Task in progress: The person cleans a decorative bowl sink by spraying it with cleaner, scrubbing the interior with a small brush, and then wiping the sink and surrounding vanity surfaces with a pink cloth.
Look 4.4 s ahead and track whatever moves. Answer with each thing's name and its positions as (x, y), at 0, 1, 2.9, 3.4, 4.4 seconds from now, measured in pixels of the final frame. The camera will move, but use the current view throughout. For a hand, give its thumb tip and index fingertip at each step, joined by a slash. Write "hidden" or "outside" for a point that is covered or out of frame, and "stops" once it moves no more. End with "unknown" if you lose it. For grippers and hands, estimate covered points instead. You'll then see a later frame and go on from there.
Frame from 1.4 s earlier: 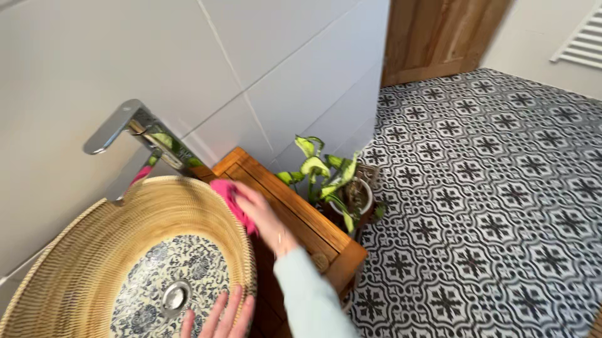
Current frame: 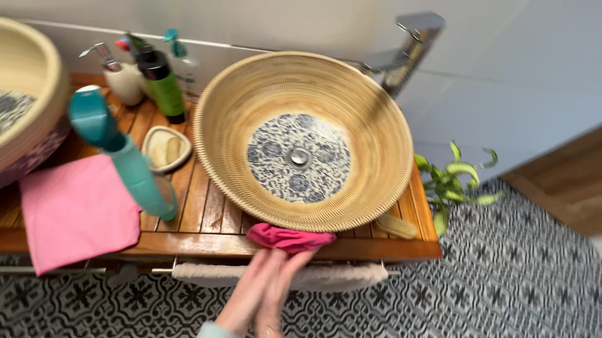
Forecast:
dark pink cloth: (290, 238) (219, 188) (202, 99) (209, 104) (224, 140)
left hand: (277, 274)/(282, 250) (228, 190)/(205, 182) (198, 116)/(187, 97) (194, 118)/(207, 117) (195, 131)/(183, 143)
right hand: (282, 252)/(313, 238) (275, 201)/(268, 161) (306, 165)/(301, 137) (201, 118)/(198, 110) (213, 157)/(227, 164)

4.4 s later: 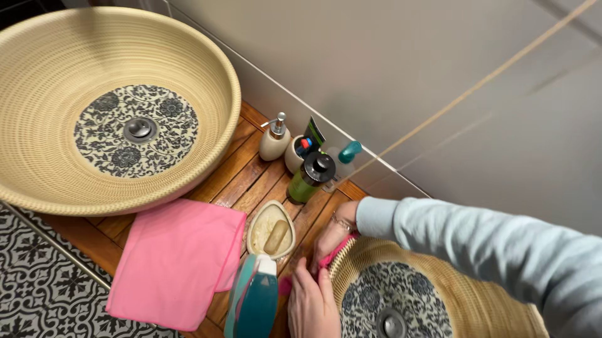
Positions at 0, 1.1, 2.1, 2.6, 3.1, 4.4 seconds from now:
dark pink cloth: (334, 253) (408, 220) (490, 276) outside outside (501, 297)
left hand: (322, 268)/(301, 257) (348, 222)/(335, 219) (328, 210)/(319, 206) unknown
right hand: (315, 269)/(322, 278) (399, 207)/(402, 217) (505, 260)/(504, 262) outside outside (502, 303)/(499, 290)

